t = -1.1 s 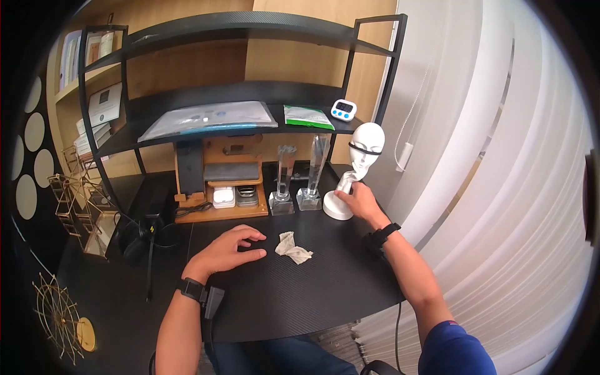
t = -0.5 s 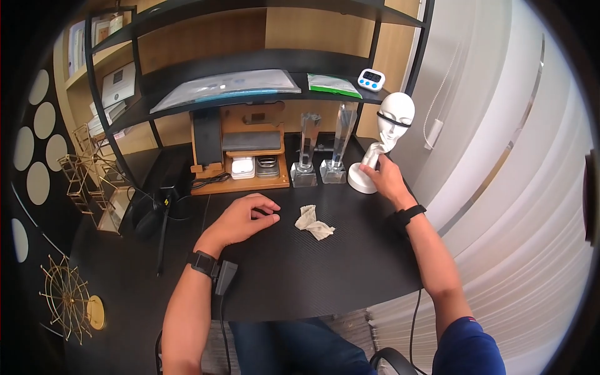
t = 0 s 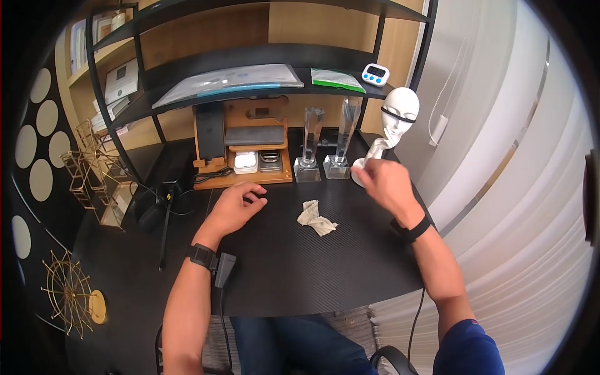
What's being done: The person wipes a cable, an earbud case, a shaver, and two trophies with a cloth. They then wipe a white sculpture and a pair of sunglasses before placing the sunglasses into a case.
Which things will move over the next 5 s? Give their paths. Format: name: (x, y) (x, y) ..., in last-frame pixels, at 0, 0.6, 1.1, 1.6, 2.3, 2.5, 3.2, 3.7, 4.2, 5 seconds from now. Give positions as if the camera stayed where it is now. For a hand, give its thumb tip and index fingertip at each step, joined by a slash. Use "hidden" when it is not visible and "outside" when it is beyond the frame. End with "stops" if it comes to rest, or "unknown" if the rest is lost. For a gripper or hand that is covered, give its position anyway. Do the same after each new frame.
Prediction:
crumpled whitish cloth: (316, 219) (316, 223) (329, 208) (330, 207) (331, 207) (332, 206) (333, 207) (334, 206) (332, 208) (335, 198)
gray glasses case: (254, 136) (254, 136) (254, 136) (264, 134) (265, 134) (263, 134) (267, 138) (277, 134) (275, 212) (272, 209)
left hand: (264, 202)/(263, 193) (265, 206)/(264, 197) (256, 175)/(257, 163) (260, 152)/(264, 126) (262, 148)/(265, 124) (258, 148)/(265, 124) (261, 152)/(274, 125) (272, 152)/(282, 122) (273, 229)/(277, 196) (254, 224)/(252, 201)
right hand: (355, 172)/(369, 176) (321, 226)/(319, 219) (338, 208)/(334, 204) (340, 208)/(332, 202) (338, 210)/(331, 201) (337, 210)/(331, 202) (337, 210)/(331, 201) (339, 210)/(330, 201) (336, 207)/(333, 202) (346, 189)/(345, 183)

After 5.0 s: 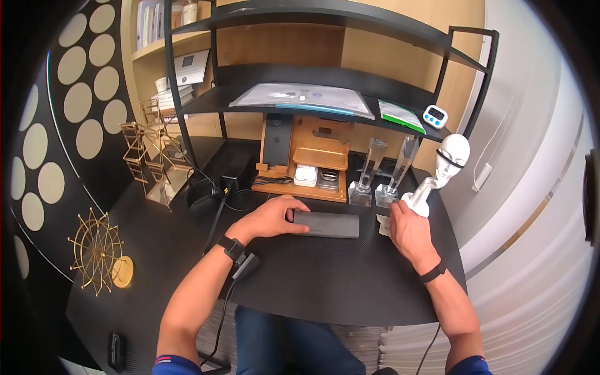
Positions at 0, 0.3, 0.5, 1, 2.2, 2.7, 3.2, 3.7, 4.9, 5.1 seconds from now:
left hand: (306, 233)/(307, 212) (304, 232)/(307, 212) (303, 233)/(307, 211) (304, 232)/(304, 212) (299, 239)/(302, 214) (298, 240)/(301, 215) (299, 240)/(301, 212) (296, 229)/(292, 207) (301, 242)/(307, 209) (300, 242)/(307, 210)
right hand: (394, 219)/(394, 213) (362, 225)/(363, 209) (349, 237)/(347, 215) (351, 238)/(349, 215) (352, 240)/(352, 217) (352, 240)/(352, 216) (351, 233)/(351, 213) (357, 218)/(362, 215) (354, 231)/(355, 220) (354, 233)/(355, 222)

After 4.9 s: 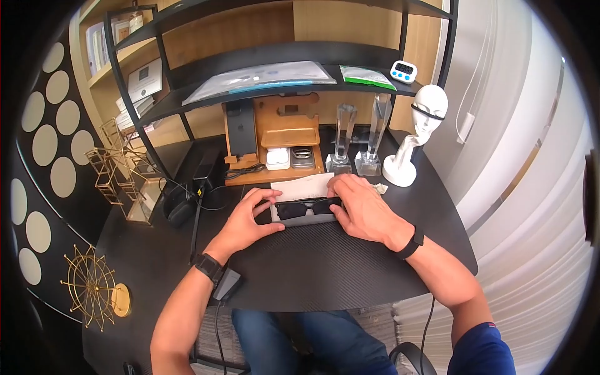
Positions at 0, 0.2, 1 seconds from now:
black sunglasses: (308, 207) (308, 208) (333, 158)
left hand: (283, 229)/(282, 194) (283, 230)/(283, 194) (276, 208)/(268, 205)
right hand: (336, 206)/(335, 195) (337, 209)/(336, 197) (361, 172)/(365, 164)

